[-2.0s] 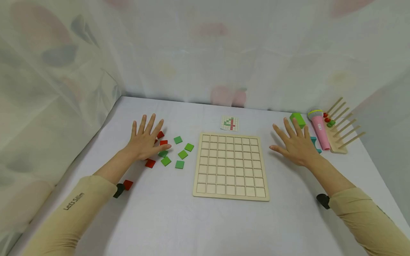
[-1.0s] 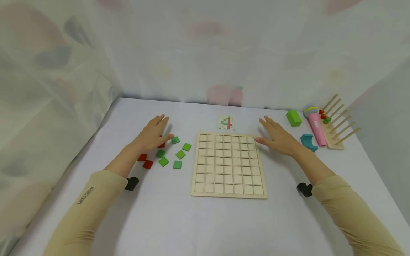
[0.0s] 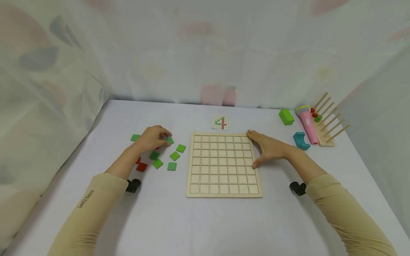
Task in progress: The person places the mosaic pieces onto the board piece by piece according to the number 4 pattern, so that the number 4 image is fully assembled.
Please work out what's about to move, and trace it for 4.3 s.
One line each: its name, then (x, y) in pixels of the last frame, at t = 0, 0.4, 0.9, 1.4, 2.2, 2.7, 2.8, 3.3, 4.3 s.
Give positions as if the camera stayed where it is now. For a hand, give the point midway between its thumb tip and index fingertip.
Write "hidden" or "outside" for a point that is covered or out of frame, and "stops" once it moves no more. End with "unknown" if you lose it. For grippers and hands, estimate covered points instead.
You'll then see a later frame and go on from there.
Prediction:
mint green square tile: (170, 141) (170, 141) (173, 140) (194, 131) (227, 132) (230, 136) stops
left hand: (165, 140) (165, 141) (168, 138) (189, 129) (223, 130) (225, 135) (225, 136) (226, 138) (225, 128)

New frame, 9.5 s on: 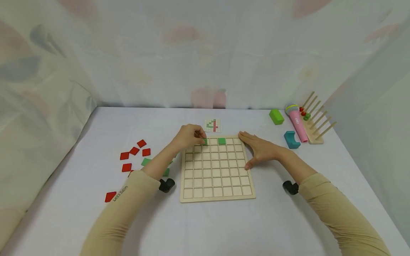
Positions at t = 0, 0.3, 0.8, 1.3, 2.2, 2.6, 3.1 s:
mint green square tile: (205, 142) (215, 140) (215, 146) stops
left hand: (200, 141) (211, 139) (212, 144) (212, 146) (212, 148) (212, 143) (192, 128)

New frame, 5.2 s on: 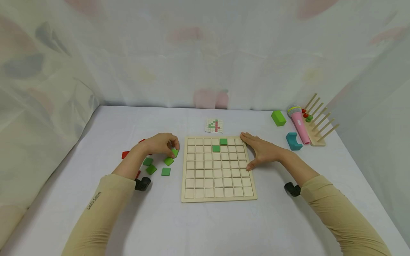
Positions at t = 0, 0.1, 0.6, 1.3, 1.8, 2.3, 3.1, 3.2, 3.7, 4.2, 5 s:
lime green square tile: (175, 153) (175, 153) (176, 152) (184, 144) (200, 146) (208, 149) (208, 155) stops
left hand: (171, 154) (171, 154) (171, 153) (179, 144) (195, 144) (203, 148) (204, 154) (204, 155) (204, 156) (202, 154) (173, 149)

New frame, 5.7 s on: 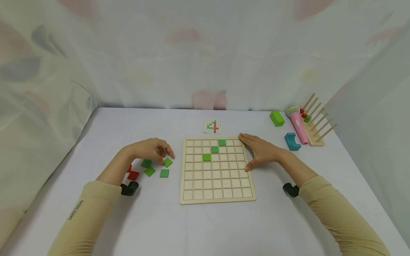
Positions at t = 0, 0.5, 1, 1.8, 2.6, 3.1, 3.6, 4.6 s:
lime green square tile: (168, 163) (168, 163) (167, 162) (168, 158) (186, 152) (196, 158) (199, 163) (199, 166)
left hand: (163, 161) (162, 165) (163, 165) (163, 160) (182, 153) (193, 158) (195, 162) (195, 165)

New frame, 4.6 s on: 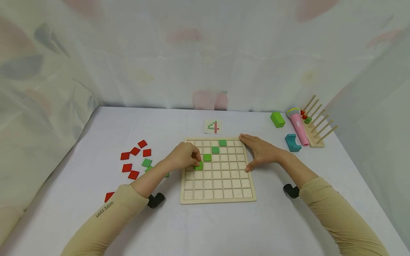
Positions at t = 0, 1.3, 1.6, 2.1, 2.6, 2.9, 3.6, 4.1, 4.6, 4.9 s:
mint green square tile: (167, 175) (167, 175) (167, 175) (167, 175) (167, 175) (167, 173) (172, 168) (185, 167) (199, 165) (199, 169)
left hand: (195, 165) (170, 161) (164, 167) (161, 173) (159, 175) (161, 175) (167, 168) (181, 167) (192, 164) (194, 168)

